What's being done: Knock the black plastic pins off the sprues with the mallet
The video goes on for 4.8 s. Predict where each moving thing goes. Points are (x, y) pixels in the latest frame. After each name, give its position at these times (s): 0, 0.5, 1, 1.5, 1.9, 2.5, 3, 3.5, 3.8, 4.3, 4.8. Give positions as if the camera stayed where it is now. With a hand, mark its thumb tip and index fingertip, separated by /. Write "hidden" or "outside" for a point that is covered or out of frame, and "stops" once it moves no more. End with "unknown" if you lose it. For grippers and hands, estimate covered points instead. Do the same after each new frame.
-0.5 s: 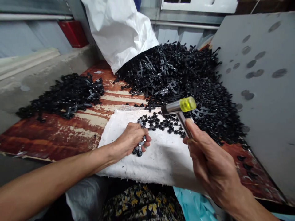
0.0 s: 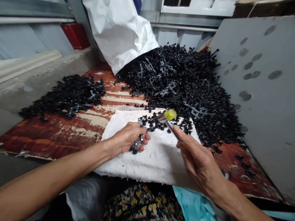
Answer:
mallet with yellow and black tips: (179, 137) (187, 149) (188, 148) (188, 146) (189, 146) (185, 147) (174, 130) (178, 129) (176, 131) (191, 144) (200, 142)
black plastic sprue: (139, 141) (147, 136) (148, 135) (149, 133) (149, 134) (147, 135) (145, 134) (145, 134) (145, 134) (96, 69) hidden
bunch of loose black plastic pins: (164, 123) (164, 123) (164, 123) (164, 123) (164, 123) (164, 123) (164, 123) (164, 123) (164, 123) (164, 123) (175, 124)
left hand: (148, 130)/(147, 132) (154, 132)/(148, 134) (154, 130)/(148, 137) (153, 129)/(148, 137) (152, 128)/(149, 136) (151, 130)/(145, 137) (152, 131)/(143, 134) (152, 131)/(143, 134) (152, 131)/(144, 135) (102, 72)/(98, 73) (160, 137)/(165, 125)
right hand: (183, 147)/(171, 128) (185, 143)/(180, 131) (187, 143)/(180, 131) (189, 143)/(180, 132) (189, 144)/(181, 132) (184, 144)/(176, 132) (179, 138)/(168, 121) (180, 139)/(169, 119) (179, 140)/(166, 122) (190, 139)/(187, 131) (201, 138)/(200, 131)

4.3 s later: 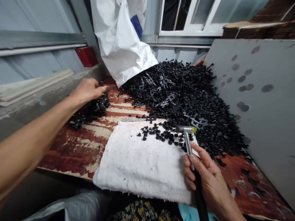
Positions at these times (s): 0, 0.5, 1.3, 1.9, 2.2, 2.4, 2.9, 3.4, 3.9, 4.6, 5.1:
mallet with yellow and black tips: (190, 157) (199, 156) (206, 156) (204, 158) (202, 158) (202, 158) (202, 156) (202, 157) (200, 157) (201, 158) (203, 157)
bunch of loose black plastic pins: (164, 134) (175, 136) (181, 136) (170, 140) (165, 141) (168, 140) (163, 141) (168, 142) (159, 145) (170, 141) (172, 141)
left hand: (108, 90)/(104, 91) (160, 149)/(165, 137) (188, 142)/(190, 132) (148, 160)/(157, 152) (140, 146)/(144, 141) (147, 134)/(150, 134) (152, 113)/(152, 114) (153, 160)/(160, 147) (128, 176)/(136, 163) (167, 162)/(170, 143) (168, 165)/(168, 140)
right hand: (188, 153)/(186, 144) (199, 152)/(199, 143) (205, 153)/(201, 145) (204, 153)/(202, 147) (200, 154)/(200, 147) (198, 155)/(200, 148) (200, 154)/(200, 148) (202, 155)/(202, 147) (196, 156)/(198, 148) (199, 155)/(200, 148) (202, 154)/(202, 147)

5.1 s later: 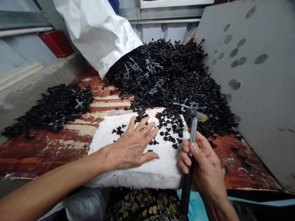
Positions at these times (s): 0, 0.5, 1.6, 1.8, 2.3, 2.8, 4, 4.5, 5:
bunch of loose black plastic pins: (159, 130) (152, 134) (143, 140) (144, 140) (148, 139) (151, 137) (146, 135) stops
left hand: (157, 156)/(157, 130) (151, 197)/(156, 156) (115, 159)/(120, 138) (117, 163)/(122, 144) (131, 155)/(134, 140) (133, 136)/(136, 126) (118, 108)/(121, 109) (128, 136)/(125, 139) (126, 131)/(124, 134)
right hand: (189, 141)/(190, 133) (188, 143)/(190, 134) (185, 147)/(188, 136) (183, 148)/(188, 137) (183, 148)/(188, 136) (185, 145)/(188, 135) (182, 145)/(186, 135) stops

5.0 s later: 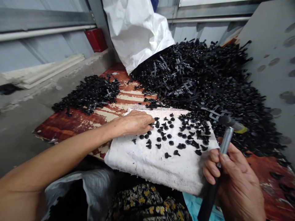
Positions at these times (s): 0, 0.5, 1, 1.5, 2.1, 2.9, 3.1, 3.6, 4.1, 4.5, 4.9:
mallet with yellow and black tips: (223, 153) (222, 154) (222, 154) (224, 155) (225, 157) (229, 176) (186, 206) (168, 206) (161, 175) (159, 158) (151, 147)
black plastic sprue: hidden hidden hidden hidden hidden (128, 171) (144, 176) (133, 188) (110, 161) (109, 160) (105, 159)
bunch of loose black plastic pins: (172, 133) (171, 133) (170, 133) (171, 134) (172, 134) (169, 134) (169, 134) (169, 134) (169, 134) (166, 134) (164, 132)
left hand: (150, 125)/(146, 127) (147, 122)/(145, 124) (147, 124)/(146, 128) (143, 141)/(141, 143) (148, 145)/(148, 145) (144, 163)/(142, 161) (156, 169)/(157, 162) (139, 178)/(147, 177) (122, 148)/(122, 154) (118, 147)/(119, 156) (115, 147)/(115, 154)
right hand: (216, 152)/(220, 143) (214, 153)/(218, 143) (216, 152)/(220, 144) (216, 154)/(220, 144) (220, 156)/(223, 144) (213, 170)/(214, 166) (173, 201)/(166, 191) (152, 201)/(152, 201) (160, 180)/(156, 160) (164, 168)/(152, 147) (155, 157)/(144, 137)

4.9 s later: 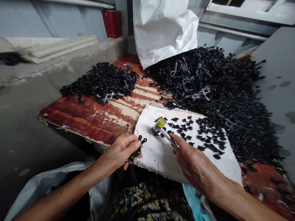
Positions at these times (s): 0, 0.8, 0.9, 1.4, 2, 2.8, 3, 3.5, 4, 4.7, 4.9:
mallet with yellow and black tips: (175, 145) (191, 172) (192, 174) (191, 176) (191, 176) (176, 147) (176, 146) (178, 145) (178, 146) (184, 148) (193, 152)
black plastic sprue: (135, 153) (142, 146) (143, 145) (143, 143) (142, 143) (141, 143) (140, 144) (140, 144) (139, 142) (142, 144) (150, 146)
left hand: (149, 142)/(141, 149) (155, 133)/(149, 139) (155, 134)/(150, 139) (155, 132)/(149, 138) (152, 132)/(150, 138) (150, 133)/(148, 140) (149, 135)/(146, 143) (149, 134)/(145, 142) (149, 135)/(144, 142) (152, 134)/(148, 143) (159, 136)/(156, 144)
right hand: (179, 156)/(167, 135) (191, 173)/(182, 159) (192, 175)/(183, 161) (192, 175)/(183, 163) (192, 176)/(183, 163) (182, 159)/(169, 134) (182, 160)/(168, 135) (185, 156)/(170, 135) (183, 155)/(169, 135) (187, 155)/(176, 134) (195, 158)/(186, 136)

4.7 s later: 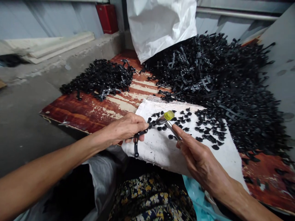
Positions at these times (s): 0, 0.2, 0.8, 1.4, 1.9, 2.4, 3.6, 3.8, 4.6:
mallet with yellow and black tips: (179, 139) (188, 142) (194, 147) (190, 144) (186, 138) (188, 138) (185, 143) (193, 141) (192, 145)
black plastic sprue: (138, 136) (146, 138) (148, 137) (145, 136) (147, 137) (147, 137) (159, 141) (156, 129) (168, 144)
left hand: (148, 126)/(144, 134) (155, 128)/(151, 136) (157, 128)/(153, 135) (155, 129)/(150, 136) (156, 129)/(152, 137) (155, 130)/(152, 136) (176, 146)/(166, 146) (170, 132)/(158, 132) (185, 145)/(167, 148)
right hand: (182, 145)/(171, 125) (191, 148)/(181, 126) (196, 153)/(187, 132) (193, 150)/(182, 131) (192, 149)/(181, 125) (196, 154)/(186, 125) (174, 138)/(174, 138) (185, 137)/(183, 137) (182, 141)/(184, 143)

